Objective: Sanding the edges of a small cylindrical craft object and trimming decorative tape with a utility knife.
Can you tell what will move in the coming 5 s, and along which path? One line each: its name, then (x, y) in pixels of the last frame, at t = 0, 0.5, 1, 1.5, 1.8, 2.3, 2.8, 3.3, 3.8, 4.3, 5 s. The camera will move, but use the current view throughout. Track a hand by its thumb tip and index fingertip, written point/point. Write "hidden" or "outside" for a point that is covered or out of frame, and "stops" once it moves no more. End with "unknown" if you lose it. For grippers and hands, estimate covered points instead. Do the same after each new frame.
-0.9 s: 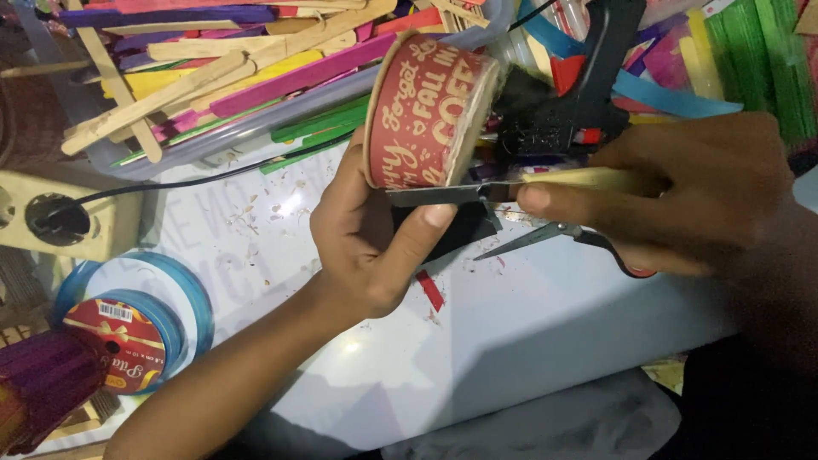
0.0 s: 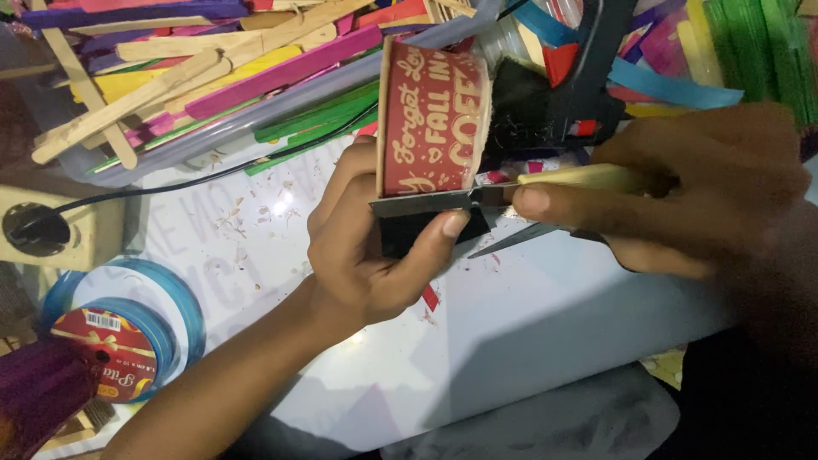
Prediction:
red printed paper coffee cup: (432, 120) (423, 127) (423, 133) (394, 122) (431, 125) (428, 125) (425, 125) (409, 134) (424, 137) stops
utility knife with pale yellow handle: (521, 189) (529, 182) (534, 181) (531, 200) (519, 186) (529, 167) (547, 160) (538, 176) (513, 190) (529, 188) (522, 198)
left hand: (453, 213)/(429, 188) (447, 217)/(413, 212) (439, 220)/(401, 223) (437, 203)/(403, 198) (455, 213)/(430, 196) (449, 209)/(420, 203) (446, 211)/(419, 198) (444, 217)/(419, 197) (470, 211)/(454, 179) (459, 220)/(438, 196) (466, 216)/(444, 198)
right hand: (588, 174)/(531, 214) (619, 214)/(548, 205) (620, 230)/(563, 202) (630, 221)/(548, 198) (575, 180)/(527, 204) (602, 207)/(545, 184) (584, 179)/(624, 198) (609, 220)/(555, 194) (594, 179)/(526, 213) (628, 231)/(544, 207) (615, 208)/(536, 210)

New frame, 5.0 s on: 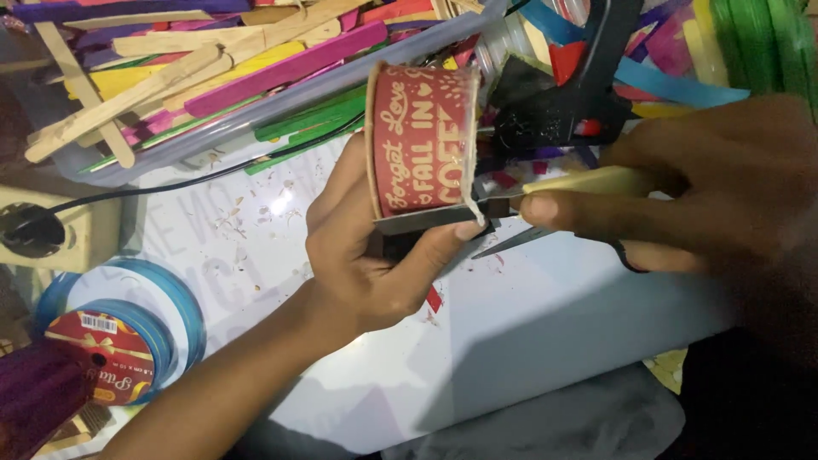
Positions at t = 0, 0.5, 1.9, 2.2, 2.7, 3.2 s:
red printed paper coffee cup: (423, 141) (413, 143) (424, 157) (421, 161) (423, 167) (427, 176)
utility knife with pale yellow handle: (524, 198) (532, 191) (522, 211) (540, 206) (526, 216) (551, 215)
left hand: (469, 218)/(447, 198) (464, 224)/(436, 210) (469, 235)/(445, 221) (466, 243)/(439, 220) (473, 242)/(453, 225) (469, 259)/(449, 233)
right hand: (617, 209)/(539, 210) (637, 233)/(545, 196) (610, 211)/(539, 221) (639, 237)/(555, 205) (616, 201)/(540, 229) (638, 239)/(557, 210)

